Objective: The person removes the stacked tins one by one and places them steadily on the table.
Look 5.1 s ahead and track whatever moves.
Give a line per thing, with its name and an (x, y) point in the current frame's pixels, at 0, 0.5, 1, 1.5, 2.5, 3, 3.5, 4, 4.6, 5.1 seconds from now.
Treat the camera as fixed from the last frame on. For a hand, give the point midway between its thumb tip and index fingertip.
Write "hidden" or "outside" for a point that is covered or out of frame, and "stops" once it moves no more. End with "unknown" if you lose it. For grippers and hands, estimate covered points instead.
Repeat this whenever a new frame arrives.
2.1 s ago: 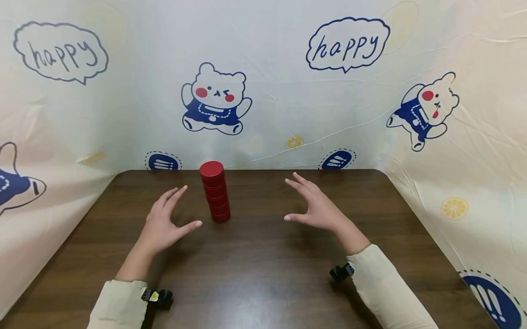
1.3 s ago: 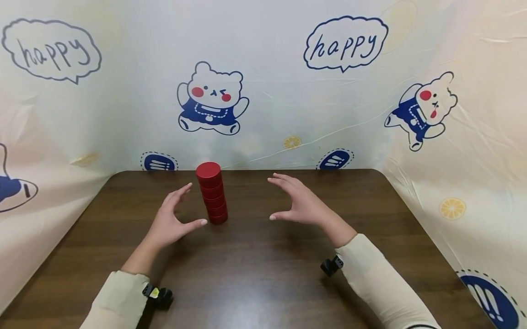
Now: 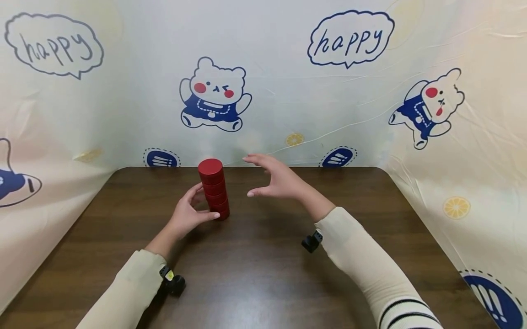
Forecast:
round red tin: (211, 170) (211, 170) (211, 170) (212, 169) (215, 167) (223, 167) (231, 170) (238, 172) (246, 177) (249, 183)
right hand: (237, 177) (219, 174) (210, 169) (205, 167) (207, 165) (215, 167) (224, 170) (230, 172) (238, 178) (241, 184)

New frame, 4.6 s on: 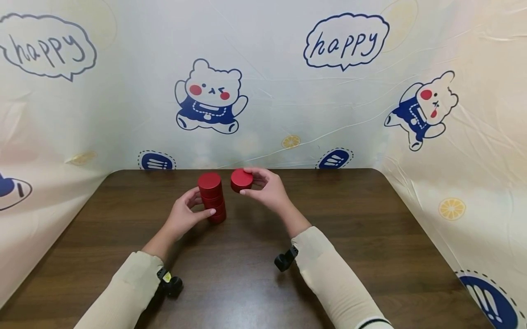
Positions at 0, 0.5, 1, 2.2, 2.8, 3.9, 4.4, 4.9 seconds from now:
round red tin: (242, 180) (245, 186) (248, 191) (252, 201) stops
right hand: (235, 180) (238, 187) (240, 191) (244, 202) (246, 202) (242, 190) (231, 186) (220, 185)

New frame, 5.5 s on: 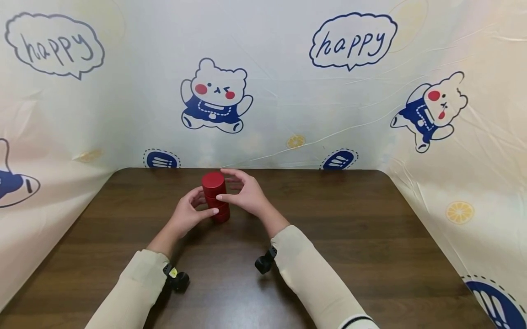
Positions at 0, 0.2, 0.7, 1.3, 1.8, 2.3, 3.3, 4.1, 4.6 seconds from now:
round red tin: (214, 183) (214, 183) (215, 184) (216, 183) (219, 183) (223, 185) (234, 189) (243, 191) (252, 192)
right hand: (211, 183) (209, 183) (206, 182) (208, 181) (211, 182) (216, 184) (226, 188) (236, 191) (244, 191)

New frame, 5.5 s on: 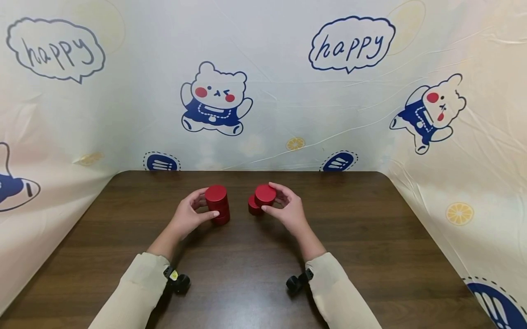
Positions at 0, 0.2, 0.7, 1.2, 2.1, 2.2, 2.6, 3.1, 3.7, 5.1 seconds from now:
round red tin: (265, 196) (268, 196) (277, 196) (284, 197) (286, 204) stops
right hand: (258, 195) (262, 196) (271, 196) (276, 197) (278, 204) (279, 203) (279, 199) (271, 189) (244, 193) (211, 196)

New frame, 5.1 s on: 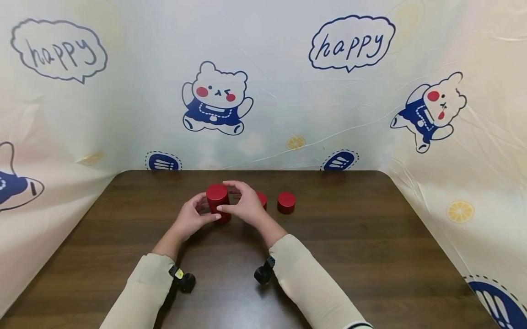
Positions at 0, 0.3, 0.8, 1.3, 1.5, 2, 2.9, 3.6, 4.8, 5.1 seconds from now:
round red tin: (217, 196) (217, 196) (218, 195) (219, 198) (221, 197) (225, 198) (234, 198) (240, 199) (253, 202) (257, 201)
right hand: (212, 195) (212, 195) (211, 195) (213, 197) (215, 197) (219, 197) (228, 198) (236, 199) (247, 202) (251, 202)

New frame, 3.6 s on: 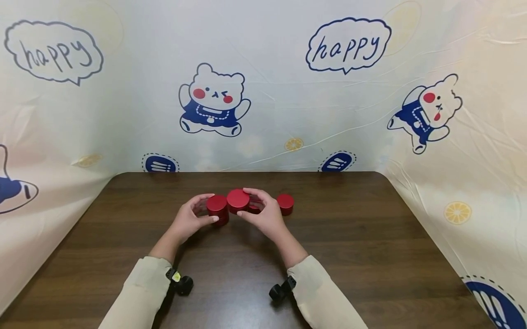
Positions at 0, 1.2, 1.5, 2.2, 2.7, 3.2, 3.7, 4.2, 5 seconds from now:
round red tin: (238, 201) (250, 204) (255, 203) (264, 202) (273, 200) (281, 197) (291, 195) (301, 193) (309, 195)
right hand: (233, 201) (244, 205) (249, 204) (259, 203) (268, 201) (276, 198) (287, 195) (296, 194) (304, 196)

